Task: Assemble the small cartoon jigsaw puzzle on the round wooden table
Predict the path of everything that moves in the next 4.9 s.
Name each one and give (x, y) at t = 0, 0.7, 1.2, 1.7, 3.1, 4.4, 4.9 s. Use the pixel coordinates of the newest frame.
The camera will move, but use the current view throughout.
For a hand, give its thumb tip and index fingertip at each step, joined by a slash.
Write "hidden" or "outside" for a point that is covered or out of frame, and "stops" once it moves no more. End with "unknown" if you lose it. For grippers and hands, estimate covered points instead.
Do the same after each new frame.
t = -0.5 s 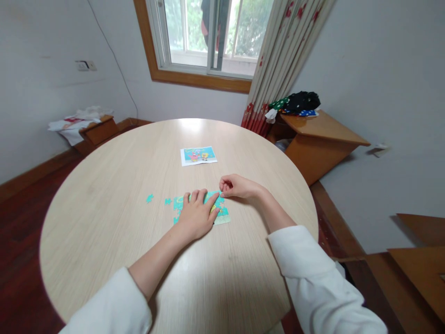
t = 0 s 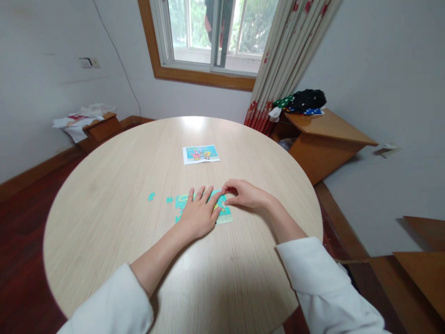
small teal jigsaw piece: (152, 197) (152, 197) (152, 197) (152, 197) (153, 194) (155, 185) hidden
left hand: (220, 207)/(221, 192) (220, 207)/(220, 193) (220, 207)/(220, 193) (195, 186)/(199, 181) (152, 197)/(148, 201) (158, 191)/(160, 190) (164, 201)/(162, 199)
right hand: (225, 204)/(223, 196) (228, 201)/(225, 201) (227, 201)/(227, 207) (224, 197)/(230, 198) (224, 195)/(229, 198) (222, 183)/(225, 188) (223, 184)/(226, 189)

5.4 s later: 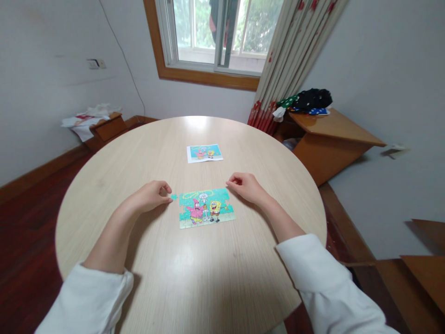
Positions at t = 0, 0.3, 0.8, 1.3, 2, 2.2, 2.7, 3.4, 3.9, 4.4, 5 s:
small teal jigsaw piece: (174, 197) (174, 197) (173, 197) (171, 194) (212, 200) (211, 198) (226, 181) (227, 183) (226, 189) (225, 191) (227, 196)
left hand: (174, 199)/(171, 196) (173, 199)/(171, 198) (175, 200)/(173, 197) (176, 198)/(166, 201) (218, 206)/(205, 212) (217, 205)/(206, 211) (195, 183)/(188, 186) (186, 189)/(185, 184) (188, 190)/(191, 182) (192, 190)/(191, 185) (194, 191)/(189, 186)
right hand: (227, 183)/(229, 187) (227, 188)/(227, 189) (228, 198)/(223, 191) (227, 199)/(223, 190) (212, 194)/(205, 193) (210, 196)/(204, 195) (224, 180)/(219, 178) (226, 183)/(225, 182) (223, 187)/(227, 186) (224, 191)/(222, 189) (225, 194)/(229, 192)

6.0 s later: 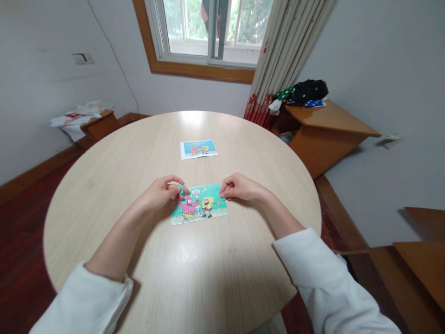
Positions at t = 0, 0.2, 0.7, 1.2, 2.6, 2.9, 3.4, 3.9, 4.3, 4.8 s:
small teal jigsaw piece: (181, 187) (181, 187) (181, 188) (181, 188) (175, 185) (170, 186) (169, 201) (171, 205) stops
left hand: (184, 190)/(183, 186) (185, 190)/(183, 186) (186, 190)/(183, 186) (185, 190)/(183, 186) (180, 183)/(176, 182) (174, 183)/(170, 185) (172, 199)/(169, 197) (176, 203)/(169, 200) stops

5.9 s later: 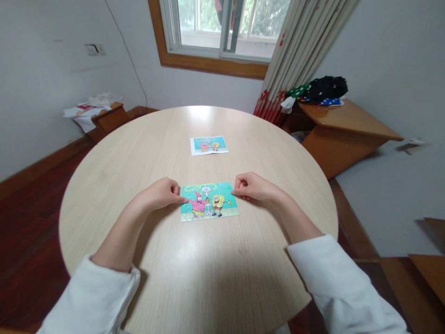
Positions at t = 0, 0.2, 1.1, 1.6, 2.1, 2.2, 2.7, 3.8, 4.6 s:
SpongeBob cartoon jigsaw puzzle: (209, 200) (209, 200) (209, 200) (209, 200) (209, 200) (209, 200) (209, 200) (209, 201) (211, 177)
left hand: (186, 202)/(172, 198) (186, 203)/(172, 199) (177, 168)/(171, 177) (201, 187)/(196, 174) (203, 188)/(199, 178) (190, 176)/(193, 171) (162, 171)/(160, 173) (201, 198)/(196, 182) (210, 182)/(205, 169)
right hand: (231, 195)/(239, 192) (231, 195)/(239, 193) (240, 171)/(241, 171) (221, 182)/(217, 167) (215, 183)/(214, 170) (235, 167)/(230, 158) (240, 165)/(235, 156) (220, 185)/(218, 170) (212, 182)/(213, 168)

